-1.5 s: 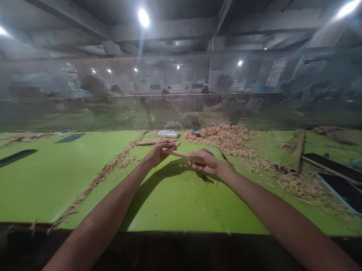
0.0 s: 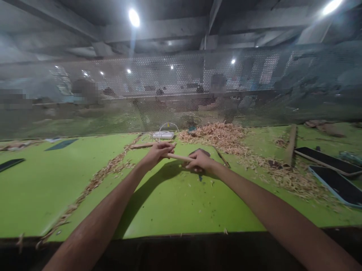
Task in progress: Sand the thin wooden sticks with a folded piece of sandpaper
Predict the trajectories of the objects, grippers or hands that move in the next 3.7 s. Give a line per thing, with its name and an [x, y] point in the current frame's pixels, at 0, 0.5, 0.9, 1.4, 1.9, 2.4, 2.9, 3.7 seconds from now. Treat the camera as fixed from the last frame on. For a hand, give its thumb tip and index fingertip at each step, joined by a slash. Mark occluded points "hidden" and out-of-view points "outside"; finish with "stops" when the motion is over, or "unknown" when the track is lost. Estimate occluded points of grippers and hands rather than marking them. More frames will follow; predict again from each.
left hand: [174, 149]/[174, 149] [175, 151]/[172, 157] [177, 152]/[173, 161] [179, 153]/[173, 161] [180, 160]/[175, 162] [180, 163]/[175, 163] [180, 163]/[173, 164] [181, 162]/[172, 163]
right hand: [186, 168]/[183, 167] [194, 161]/[189, 163] [197, 160]/[190, 160] [197, 160]/[190, 160] [195, 158]/[195, 159] stops

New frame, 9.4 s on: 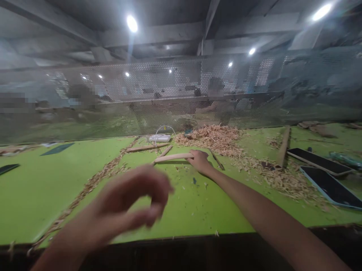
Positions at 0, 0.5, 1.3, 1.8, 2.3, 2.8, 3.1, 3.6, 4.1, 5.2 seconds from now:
pale curved wooden stick: [174, 157] [180, 155] [186, 135] [191, 136] [188, 140] [188, 145] [188, 137] [184, 142] [185, 149] [182, 154]
left hand: [163, 190]/[167, 186] [182, 154]/[179, 153] [162, 152]/[162, 151] [163, 152]/[164, 151] unknown
right hand: [188, 158]/[188, 159] [191, 157]/[188, 158] [196, 147]/[196, 150] [196, 151]/[196, 156] [200, 151]/[198, 151] [197, 153]/[195, 153] [194, 148]/[194, 149] [192, 150]/[192, 146] [191, 153]/[191, 152] [190, 157]/[190, 158]

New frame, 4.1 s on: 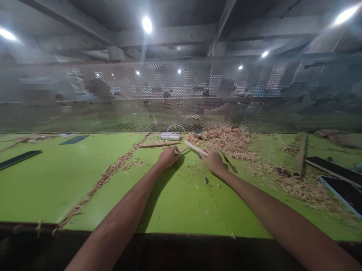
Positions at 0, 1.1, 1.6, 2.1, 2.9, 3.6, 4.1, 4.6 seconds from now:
straight brown wooden stick: [180, 153] [169, 148] [171, 147] [171, 146] [172, 145] [172, 145] [169, 150] [165, 155]
left hand: [177, 154]/[177, 153] [167, 151]/[167, 148] [169, 150]/[169, 149] [169, 150]/[170, 147] [170, 150]/[172, 147] [170, 151]/[172, 147] [183, 149]/[185, 148] [191, 158]/[193, 159]
right hand: [202, 153]/[201, 152] [200, 158]/[200, 159] [213, 143]/[212, 144] unknown

